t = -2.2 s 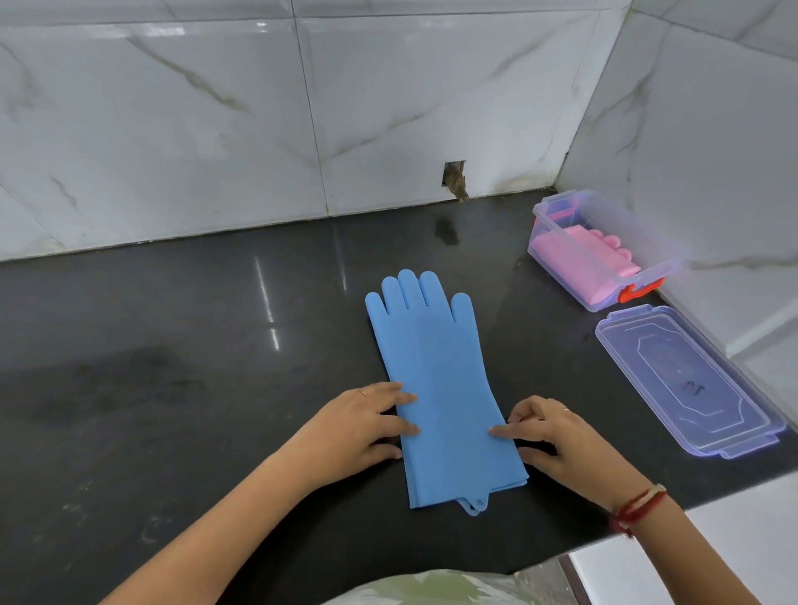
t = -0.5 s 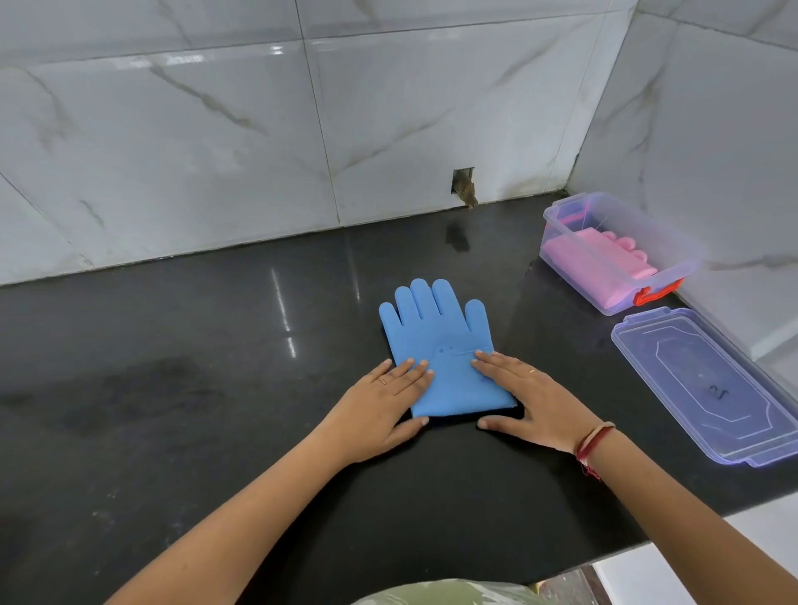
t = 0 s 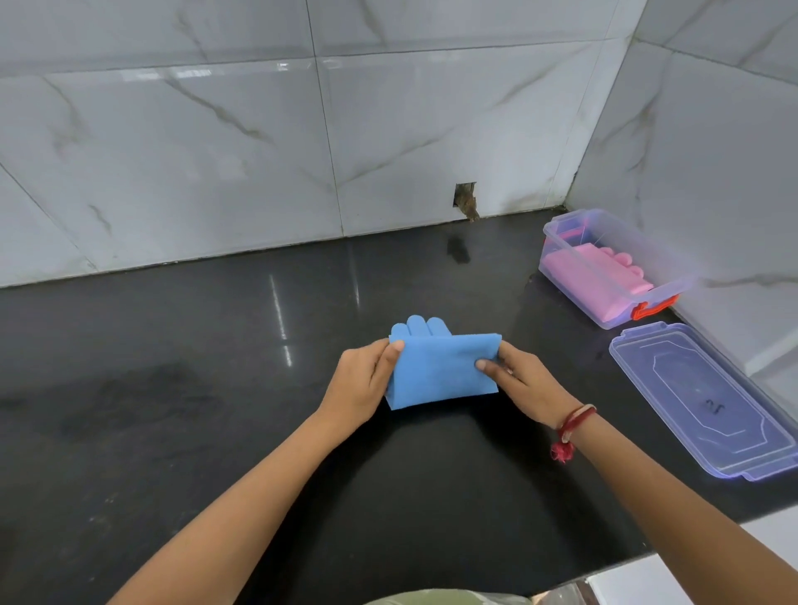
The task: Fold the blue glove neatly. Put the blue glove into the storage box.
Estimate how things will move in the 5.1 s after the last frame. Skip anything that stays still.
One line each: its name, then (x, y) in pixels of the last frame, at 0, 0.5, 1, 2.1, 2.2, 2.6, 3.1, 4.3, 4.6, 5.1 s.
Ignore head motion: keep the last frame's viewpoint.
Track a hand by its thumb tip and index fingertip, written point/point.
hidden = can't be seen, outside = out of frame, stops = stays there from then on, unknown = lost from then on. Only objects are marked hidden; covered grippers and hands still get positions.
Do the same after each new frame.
blue rubber glove: (443, 367) (427, 354) (419, 356) (419, 359) (421, 359) (429, 365) (434, 351) (536, 302) (616, 240) (622, 240)
left hand: (398, 340)/(385, 374) (406, 355)/(383, 359) (456, 394)/(432, 336) (463, 400)/(428, 329) (460, 395)/(423, 325) (412, 403)/(380, 402) (423, 357)/(420, 363) (517, 306)/(512, 288) (582, 211)/(582, 218) (610, 212)/(580, 220)
right hand: (477, 362)/(467, 354) (461, 328)/(470, 330) (441, 349)/(430, 325) (435, 356)/(433, 324) (435, 356)/(439, 318) (472, 356)/(489, 347) (465, 378)/(481, 359) (571, 309)/(548, 290) (644, 257)/(626, 234) (636, 233)/(641, 230)

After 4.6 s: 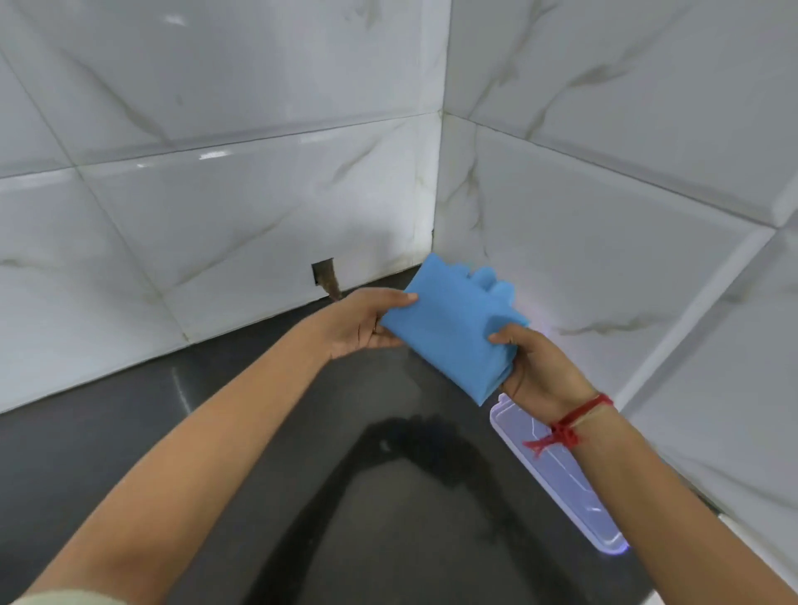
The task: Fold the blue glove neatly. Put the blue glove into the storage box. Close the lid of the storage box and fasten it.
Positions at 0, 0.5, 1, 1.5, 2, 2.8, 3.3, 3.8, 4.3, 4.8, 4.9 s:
blue rubber glove: (456, 326) (477, 304) (467, 324) (473, 327) (470, 330) (466, 327) (475, 330) (470, 327) stops
clear plastic lid: (567, 472) (567, 472) (567, 472) (567, 472) (567, 472) (567, 472) (567, 472) (567, 472) (525, 483) (469, 406) (473, 362)
left hand: (418, 300)/(425, 300) (462, 273)/(437, 286) (452, 296)/(429, 296) (443, 307)/(451, 286) (448, 331)/(451, 310) (450, 328)/(455, 312) (471, 320)/(479, 295) (516, 472)/(518, 463) (510, 481)/(478, 465) (400, 377)/(394, 360) (402, 359)/(400, 343)
right hand: (486, 339)/(467, 314) (486, 296)/(493, 288) (480, 323)/(490, 327) (483, 329)/(481, 295) (473, 352)/(467, 319) (473, 348)/(471, 316) (479, 343)/(478, 319) (552, 463)/(546, 445) (556, 501)/(535, 486) (543, 358)/(543, 375) (551, 335)/(551, 349)

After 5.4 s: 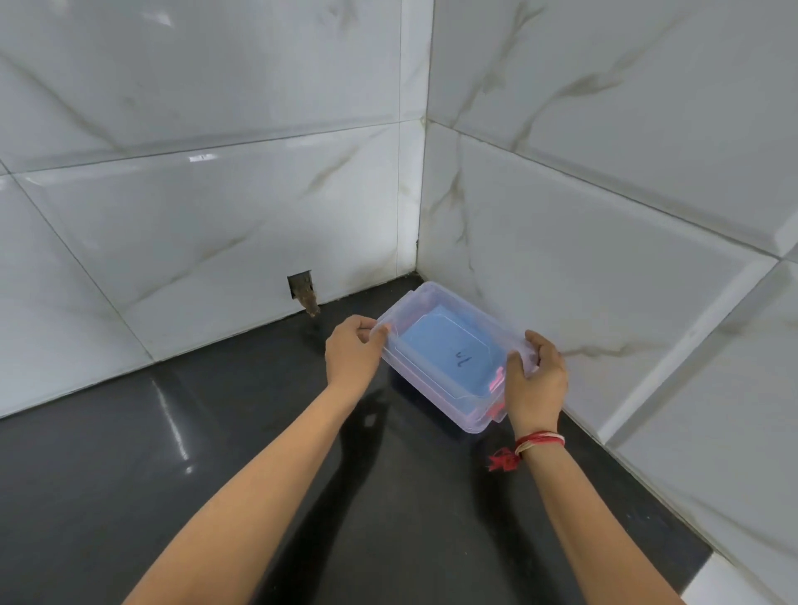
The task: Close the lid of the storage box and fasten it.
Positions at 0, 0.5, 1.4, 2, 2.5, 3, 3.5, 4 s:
left hand: (382, 321)/(377, 322) (390, 313)/(377, 314) (402, 315)/(386, 319) (412, 315)/(389, 305) (411, 306)/(399, 306) (409, 307)/(403, 293) (493, 429)/(488, 362) (490, 410)/(470, 376)
right hand: (515, 352)/(528, 332) (524, 345)/(527, 329) (525, 347)/(521, 334) (529, 347)/(510, 322) (529, 344)/(511, 322) (531, 343)/(513, 321) (535, 362)/(515, 376) (543, 371)/(522, 381)

